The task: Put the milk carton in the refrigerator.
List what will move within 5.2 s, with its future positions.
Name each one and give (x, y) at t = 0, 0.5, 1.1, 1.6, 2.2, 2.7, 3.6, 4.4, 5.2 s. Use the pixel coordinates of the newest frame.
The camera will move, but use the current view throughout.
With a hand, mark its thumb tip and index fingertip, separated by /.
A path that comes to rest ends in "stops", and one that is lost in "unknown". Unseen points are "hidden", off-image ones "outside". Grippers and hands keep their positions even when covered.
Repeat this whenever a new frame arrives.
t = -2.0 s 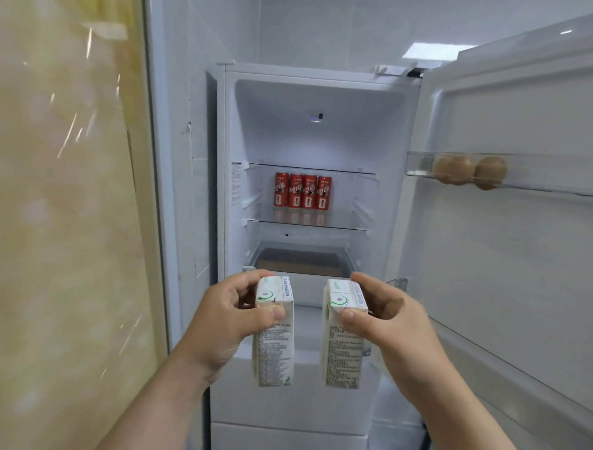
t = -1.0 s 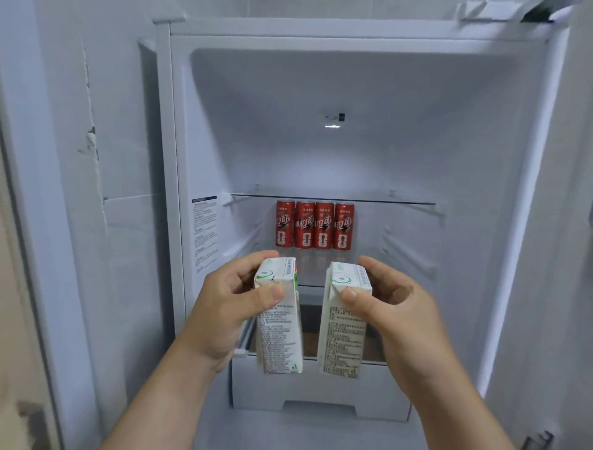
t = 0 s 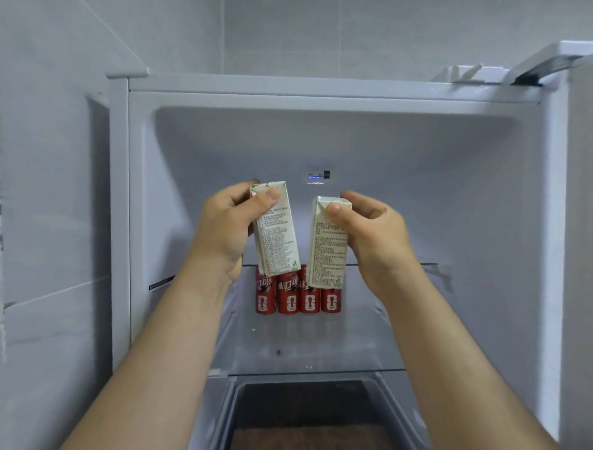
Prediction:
white and green milk carton: (275, 229) (285, 216) (282, 230) (278, 232) (275, 231) stops
white and green milk carton: (328, 243) (322, 230) (314, 233) (315, 232) (316, 232) (316, 232) (311, 231) (309, 230) (303, 229)
left hand: (278, 193)/(277, 196) (292, 186)/(287, 192) (289, 202)/(274, 214) (278, 205)/(283, 201) (261, 206)/(276, 200) (273, 228)/(270, 192) (281, 239)/(278, 211) (278, 237)/(278, 209) (276, 236)/(276, 208)
right hand: (324, 208)/(339, 194) (315, 198)/(328, 189) (310, 204)/(314, 201) (308, 206)/(314, 200) (303, 227)/(315, 200) (311, 233)/(316, 198) (313, 241)/(313, 208) (311, 238)/(311, 208) (305, 237)/(306, 206)

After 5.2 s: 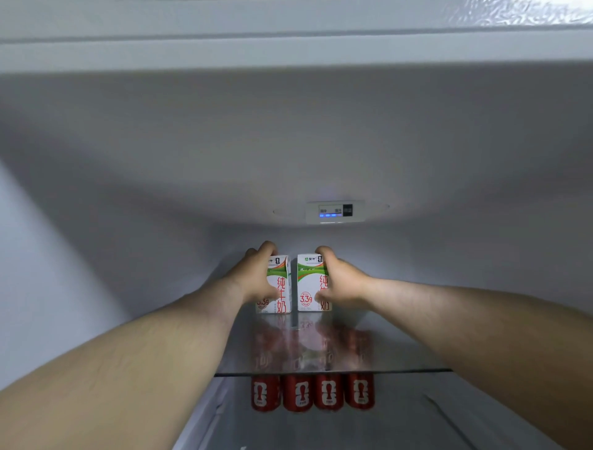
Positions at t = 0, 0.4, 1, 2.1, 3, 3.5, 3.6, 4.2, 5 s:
left hand: (277, 295)/(277, 256) (276, 292)/(276, 254) (274, 294)/(274, 257) (284, 305)/(268, 302) (285, 396)/(275, 340) outside/(373, 437) outside unknown
right hand: (317, 296)/(317, 252) (319, 293)/(316, 251) (318, 293)/(315, 244) (353, 293)/(342, 277) (426, 366)/(396, 318) outside/(531, 448) outside unknown

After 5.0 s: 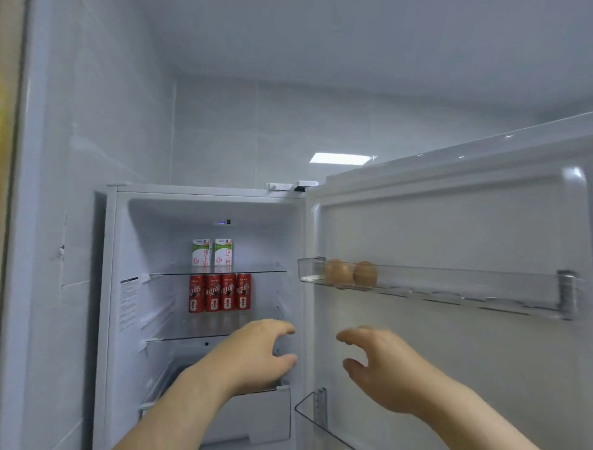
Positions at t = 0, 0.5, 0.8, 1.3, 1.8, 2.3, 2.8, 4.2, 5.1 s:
left hand: (296, 351)/(298, 319) (419, 360)/(417, 327) (506, 381)/(510, 345) outside unknown
right hand: (343, 353)/(333, 328) (457, 374)/(442, 342) (564, 400)/(545, 362) unknown

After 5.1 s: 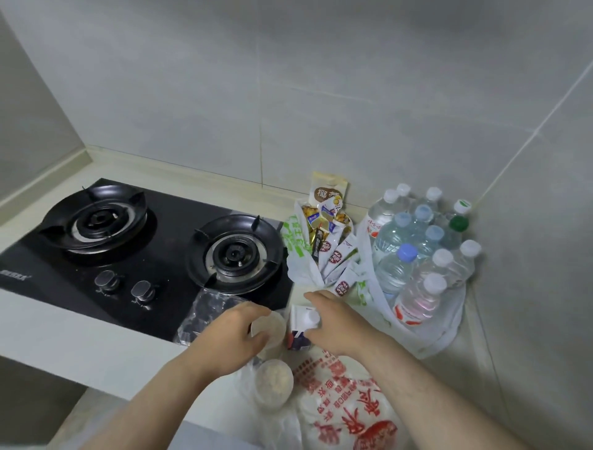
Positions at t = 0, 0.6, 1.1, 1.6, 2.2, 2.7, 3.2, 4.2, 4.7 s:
blue and white oat milk carton with cap: (302, 328) (303, 329) (316, 330) (284, 312) (99, 368) outside hidden hidden hidden
left hand: (268, 331)/(272, 308) (265, 333)/(268, 310) (284, 335)/(287, 311) (271, 326)/(274, 305) (58, 410)/(77, 370) outside unknown
right hand: (309, 328)/(305, 289) (308, 336)/(315, 328) (320, 323)/(318, 299) (301, 296)/(290, 280) (101, 342)/(97, 331) outside unknown

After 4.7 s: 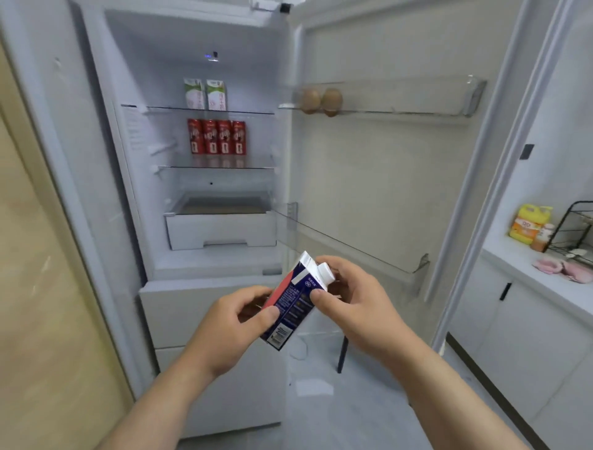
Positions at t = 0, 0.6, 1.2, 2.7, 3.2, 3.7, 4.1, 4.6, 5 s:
blue and white oat milk carton with cap: (293, 301) (206, 191) (200, 144) (224, 81) (231, 86) (233, 87) stops
left hand: (275, 309)/(284, 294) (200, 199)/(219, 200) (188, 149)/(209, 156) (221, 104)/(212, 111) stops
right hand: (315, 293)/(305, 270) (224, 188)/(222, 172) (212, 139)/(212, 126) (235, 77)/(241, 66) (239, 83)/(238, 71) (239, 84)/(240, 75) (237, 96)/(239, 79) stops

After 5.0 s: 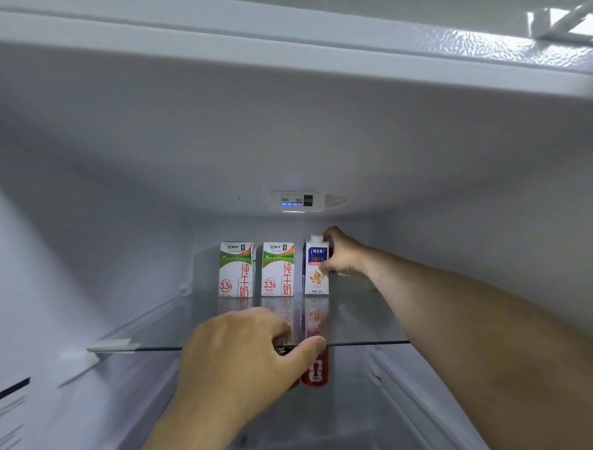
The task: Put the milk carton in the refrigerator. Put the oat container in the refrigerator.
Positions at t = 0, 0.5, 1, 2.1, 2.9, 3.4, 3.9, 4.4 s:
left hand: (334, 339)/(288, 331) (332, 338)/(287, 333) (330, 334)/(285, 337) outside/(305, 371) unknown
right hand: (322, 271)/(323, 242) (322, 267)/(331, 232) (325, 264)/(331, 265) outside/(409, 415) unknown

